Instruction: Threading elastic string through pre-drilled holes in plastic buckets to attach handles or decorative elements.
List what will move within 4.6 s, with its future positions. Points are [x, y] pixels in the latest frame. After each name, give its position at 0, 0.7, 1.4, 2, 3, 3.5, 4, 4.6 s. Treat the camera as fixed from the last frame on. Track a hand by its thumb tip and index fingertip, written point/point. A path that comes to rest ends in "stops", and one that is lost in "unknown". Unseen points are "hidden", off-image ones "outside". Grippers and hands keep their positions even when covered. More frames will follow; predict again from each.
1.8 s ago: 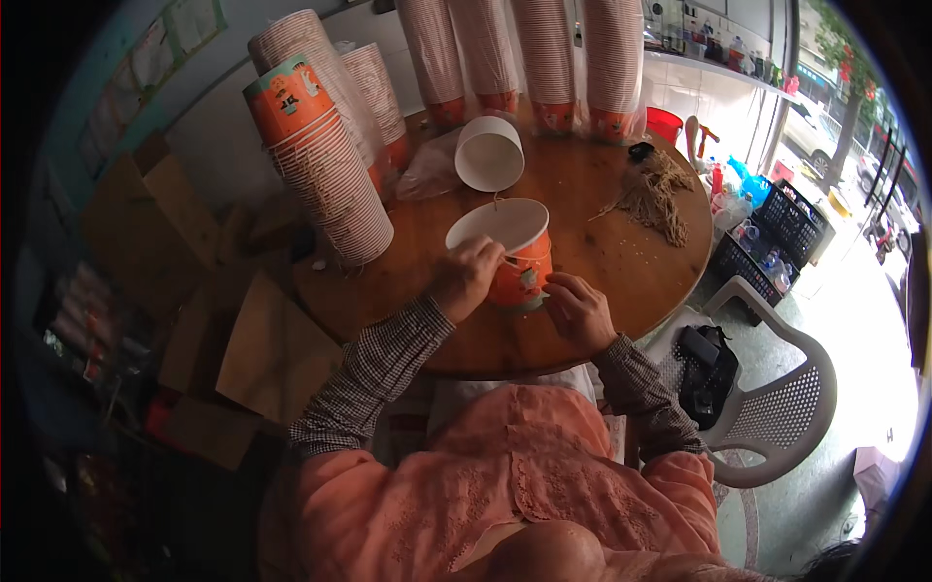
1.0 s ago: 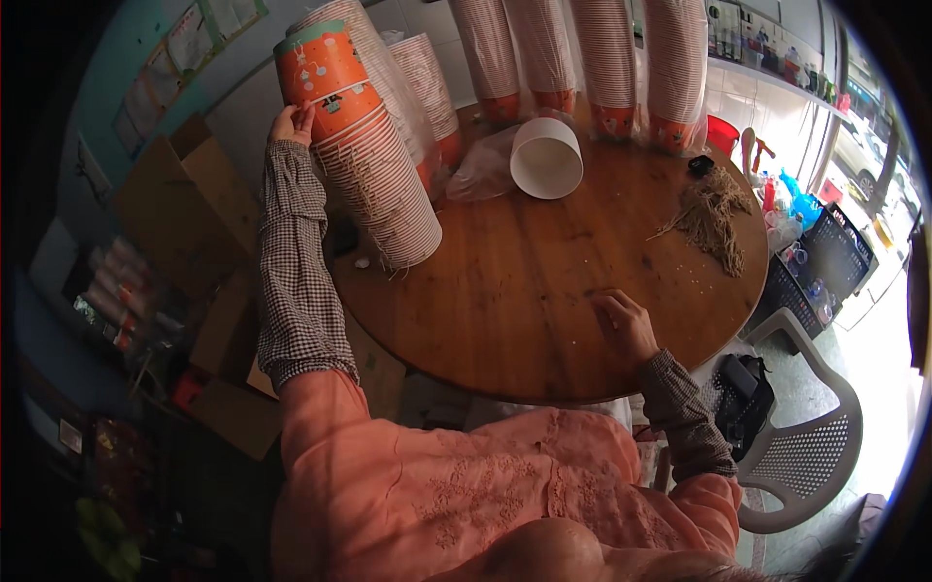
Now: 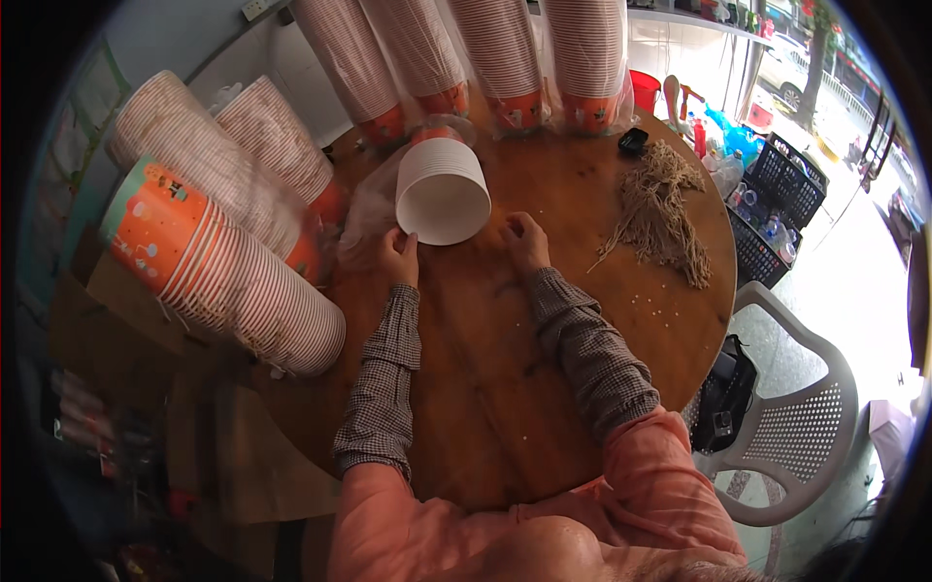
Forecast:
orange Halloween bucket: [443, 201] [434, 207] [441, 250] [451, 254] stops
tan string: hidden hidden hidden [579, 244] [551, 272] [556, 271] [552, 275] [550, 278]
left hand: [416, 231]/[403, 228] [415, 241]/[409, 246] [405, 284]/[390, 274] [488, 335]/[487, 318] [475, 322]/[475, 325] [483, 326]/[481, 323] [482, 323]/[478, 319] [483, 318]/[477, 312]
right hand: [504, 224]/[510, 217] [479, 216]/[488, 213] [598, 259]/[596, 253] [522, 306]/[524, 296] [491, 330]/[490, 322] [499, 327]/[499, 320] [494, 327]/[498, 324] [501, 315]/[502, 309]

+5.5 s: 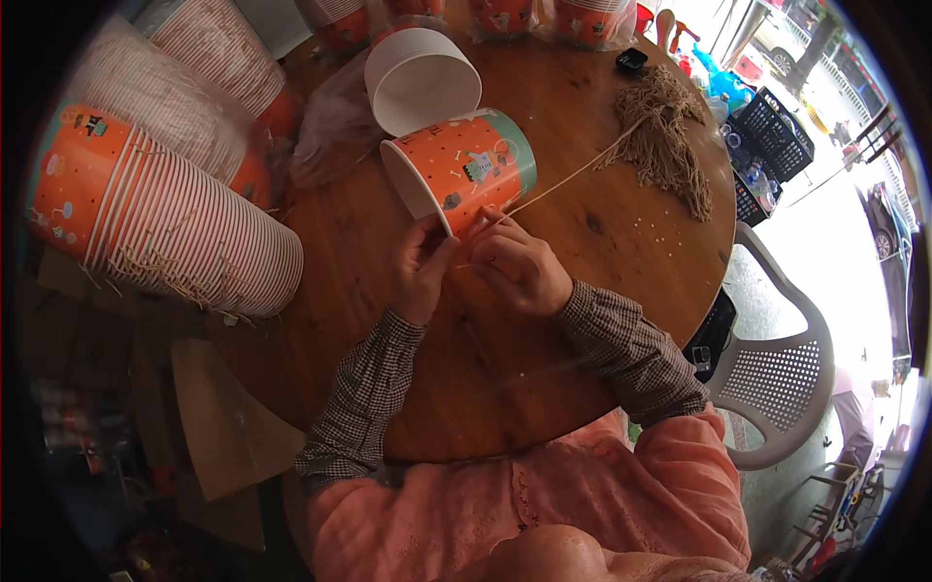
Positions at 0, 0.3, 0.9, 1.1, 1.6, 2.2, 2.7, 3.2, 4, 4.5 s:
orange Halloween bucket: [460, 172] [465, 172] [493, 178] [498, 178] [462, 178] [479, 178] [483, 174] [481, 173] [448, 174] [442, 169]
tan string: [550, 189] [548, 190] [543, 224] [544, 226] [539, 223] [542, 223] [563, 213] [564, 211] [563, 213] [539, 202]
left hand: [456, 238]/[455, 216] [446, 237]/[443, 214] [442, 229]/[449, 225] [440, 220]/[450, 222] [446, 228]/[451, 223] [445, 228]/[452, 220] [448, 220]/[456, 221] [458, 224]/[464, 214] [468, 233]/[468, 225] [459, 248]/[463, 241]
right hand: [482, 269]/[477, 262] [476, 280]/[469, 272] [468, 302]/[465, 290] [470, 300]/[468, 289] [472, 296]/[475, 290] [478, 298]/[478, 286] [489, 246]/[496, 233] [494, 235]/[499, 229] [487, 236]/[489, 228] [484, 243]/[481, 232]

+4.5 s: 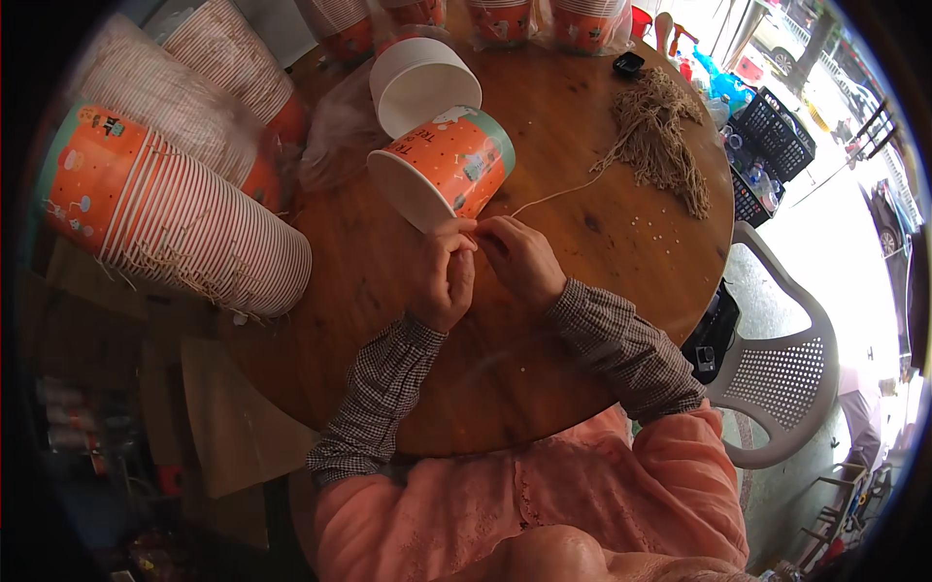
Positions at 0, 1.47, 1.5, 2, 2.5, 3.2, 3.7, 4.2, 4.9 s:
orange Halloween bucket: [444, 167] [468, 151] [467, 149] [458, 142] [465, 150] [477, 153] [443, 152] [453, 157] [452, 156]
tan string: [539, 201] [530, 174] [532, 177] [513, 189] [538, 221] [567, 206] [559, 210] [505, 231] [488, 225]
left hand: [463, 245]/[466, 238] [490, 229]/[484, 204] [491, 229]/[486, 206] [462, 209]/[462, 197] [461, 211]/[459, 206] [491, 235]/[489, 227] [453, 213]/[461, 210] [471, 221]/[472, 219] [451, 211]/[458, 217]
right hand: [486, 241]/[484, 231] [505, 216]/[496, 202] [501, 220]/[490, 205] [512, 196]/[513, 178] [478, 238]/[476, 227] [503, 212]/[497, 191] [490, 217]/[484, 205] [491, 220]/[492, 213] [503, 221]/[500, 213]

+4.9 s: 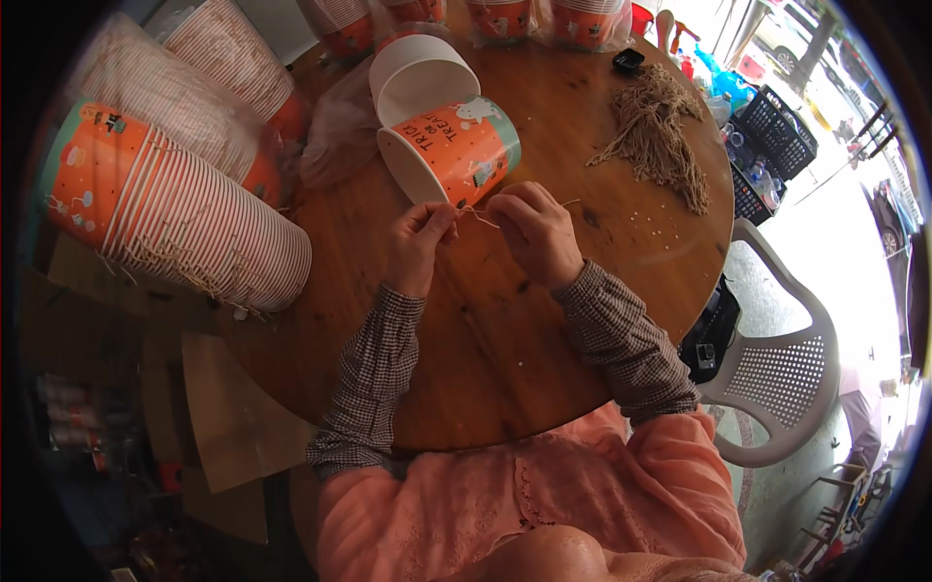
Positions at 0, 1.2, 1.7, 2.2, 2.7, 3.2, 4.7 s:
tan string: [486, 220] [513, 234] [517, 235] [515, 234] [518, 236] [508, 249] [462, 224]
left hand: [450, 206]/[457, 212] [472, 219]/[473, 215] [478, 222]/[478, 215] [473, 222]/[477, 218] [463, 220]/[473, 217] [478, 224]/[485, 217] [456, 229]/[470, 225]
right hand: [501, 215]/[497, 207] [489, 228]/[491, 218] [492, 226]/[493, 215] [493, 226]/[490, 212] [486, 227]/[487, 212] [496, 215]/[497, 211] [475, 245]/[476, 230]

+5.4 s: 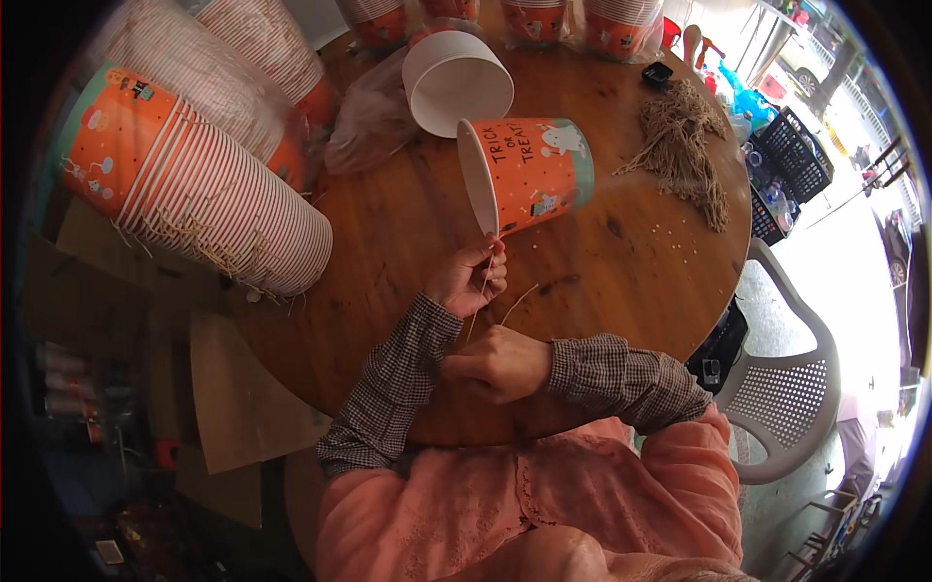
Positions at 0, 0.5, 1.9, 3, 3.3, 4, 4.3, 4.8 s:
orange Halloween bucket: [523, 173] [568, 215] [435, 210] [435, 210] [435, 210] [436, 205] [469, 204] [442, 181]
tan string: [476, 313] [499, 325] [533, 219] [484, 184] [482, 179] [509, 121] [472, 147] [452, 173]
left hand: [488, 233]/[493, 248] [520, 259]/[526, 270] [520, 280]/[533, 264] [485, 185]/[474, 179] [484, 180]/[470, 174] [505, 244]/[486, 218] [436, 198]/[434, 177] [437, 193]/[435, 166]
right hand: [471, 384]/[462, 373] [482, 404]/[470, 397] [586, 223]/[578, 214] [506, 180]/[505, 176] [502, 178]/[501, 176] [613, 97]/[611, 95] [514, 150]/[517, 145] [483, 189]/[489, 175]

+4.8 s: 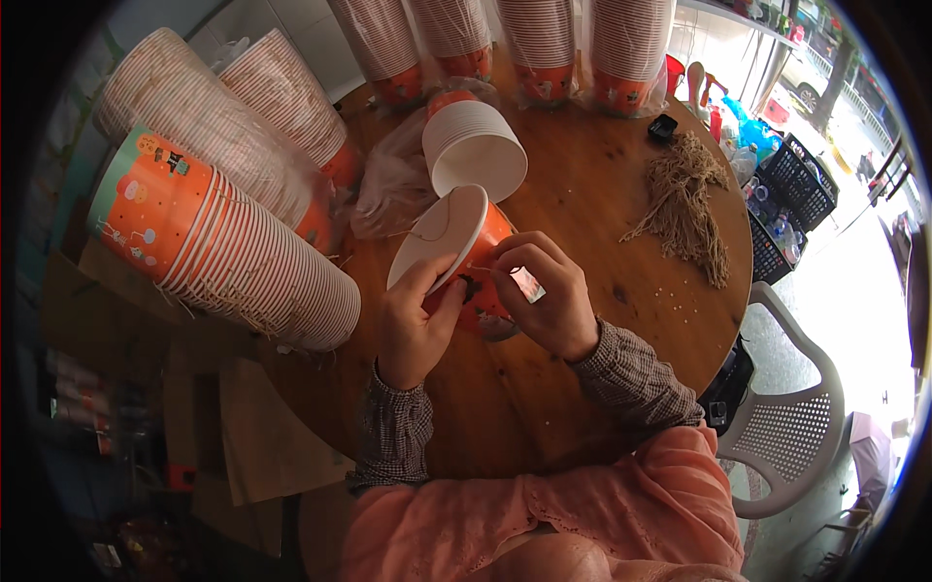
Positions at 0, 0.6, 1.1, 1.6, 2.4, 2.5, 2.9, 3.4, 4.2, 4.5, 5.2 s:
tan string: [473, 266] [454, 240] [468, 216] [475, 208] [493, 269] [498, 270] [504, 283] [484, 242] [498, 281] [478, 267] [492, 283]
left hand: [460, 281]/[458, 256] [478, 286]/[478, 258] [491, 292]/[491, 280] [499, 293]/[490, 286] [490, 270]/[487, 256] [489, 271]/[485, 254] [511, 289]/[505, 276] [500, 284]/[499, 283] [486, 272]/[491, 270] [480, 268]/[486, 266] [474, 271]/[476, 262]
right hand: [500, 280]/[505, 269] [496, 281]/[499, 271] [510, 290]/[515, 269] [526, 292]/[512, 263] [510, 283]/[508, 275] [513, 276]/[511, 267] [511, 278]/[513, 270] [520, 270]/[526, 260] [523, 284]/[523, 259] [509, 291]/[507, 271] [521, 284]/[523, 279]

